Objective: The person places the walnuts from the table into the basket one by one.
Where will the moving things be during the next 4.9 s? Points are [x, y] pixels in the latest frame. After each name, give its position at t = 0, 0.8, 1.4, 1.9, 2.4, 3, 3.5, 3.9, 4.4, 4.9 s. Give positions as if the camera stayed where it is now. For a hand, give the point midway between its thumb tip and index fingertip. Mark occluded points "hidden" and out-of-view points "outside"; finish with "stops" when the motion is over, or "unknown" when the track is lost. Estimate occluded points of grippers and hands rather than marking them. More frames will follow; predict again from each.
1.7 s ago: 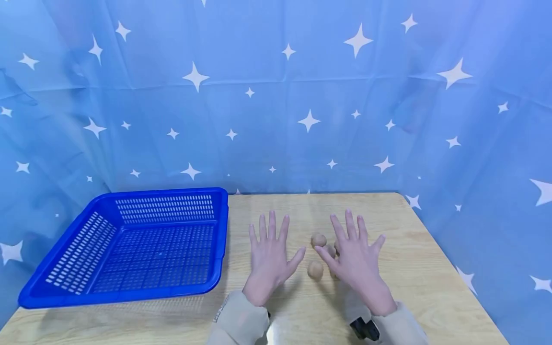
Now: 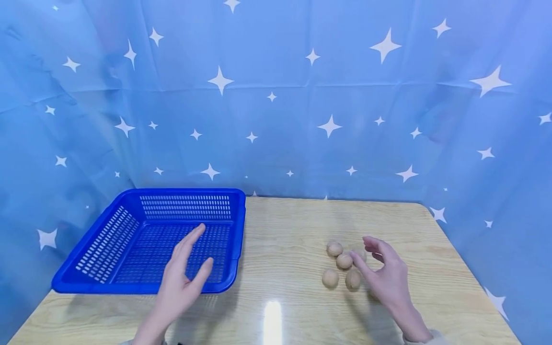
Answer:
blue plastic basket: [164, 241] [164, 241] [164, 241] [163, 242] [165, 241] [189, 237] [214, 234] [228, 232] [243, 232] [251, 233]
left hand: [214, 242] [109, 242] [80, 232] [85, 237] [92, 242] [118, 238] [144, 233] [160, 227] [175, 226] [181, 228]
right hand: [366, 248] [371, 248] [379, 251] [383, 255] [382, 257] [384, 261] [384, 266] [383, 271] [379, 281] [378, 289]

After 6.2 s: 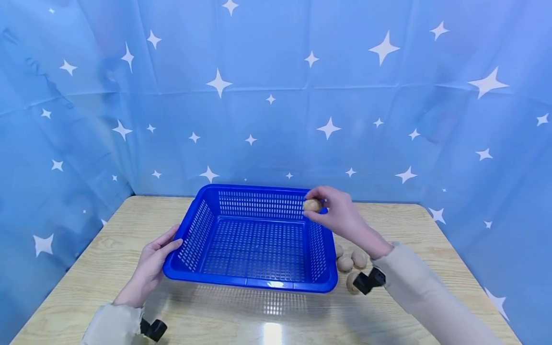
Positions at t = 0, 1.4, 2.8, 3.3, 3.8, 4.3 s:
walnut: [311, 206] [230, 221] [235, 223] stops
right hand: [312, 207] [235, 222] [240, 209] [262, 202] [307, 207] [349, 227]

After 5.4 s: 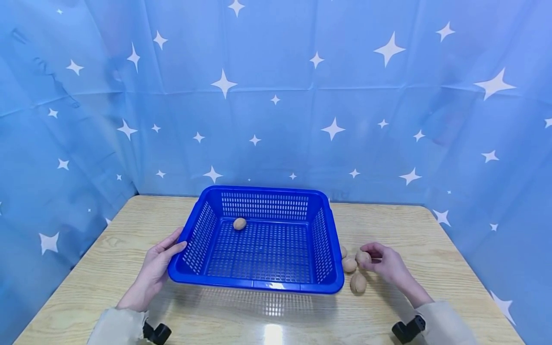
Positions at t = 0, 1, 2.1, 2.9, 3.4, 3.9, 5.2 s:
walnut: [363, 259] [360, 229] [285, 200] [254, 214] [253, 222] stops
right hand: [368, 259] [365, 228] [289, 201] [259, 215] [259, 221] [258, 224] [318, 207]

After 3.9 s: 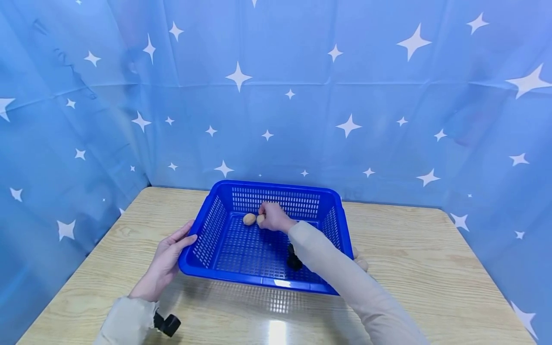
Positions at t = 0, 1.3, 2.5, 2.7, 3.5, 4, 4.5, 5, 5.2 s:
walnut: [360, 267] [360, 267] [360, 267] [360, 267] [365, 257] [364, 230] [338, 217] [304, 209] [291, 209]
right hand: [268, 221] [331, 206] [368, 255] [366, 260] [370, 255] [370, 229] [343, 216] [309, 210] [295, 210]

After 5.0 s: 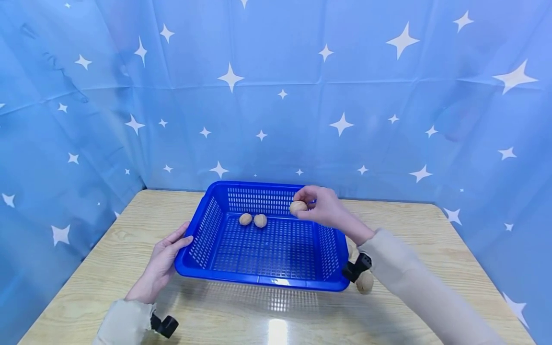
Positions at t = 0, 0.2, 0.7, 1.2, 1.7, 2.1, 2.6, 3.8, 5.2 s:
walnut: [298, 208] [286, 208] [258, 210] [236, 215] [226, 222] [221, 228] [219, 233] stops
right hand: [303, 208] [290, 209] [262, 211] [241, 218] [230, 224] [225, 229] [224, 235] [242, 209] [307, 219]

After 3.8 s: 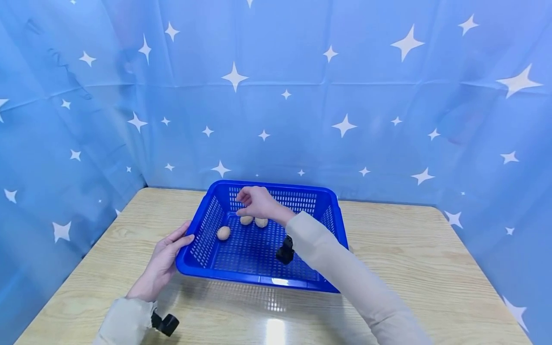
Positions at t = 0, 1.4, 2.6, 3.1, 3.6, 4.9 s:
walnut: [351, 253] [351, 253] [351, 253] [351, 251] [358, 237] [316, 200]
right hand: [243, 209] [310, 220] [356, 243] [351, 249] [362, 235] [318, 198]

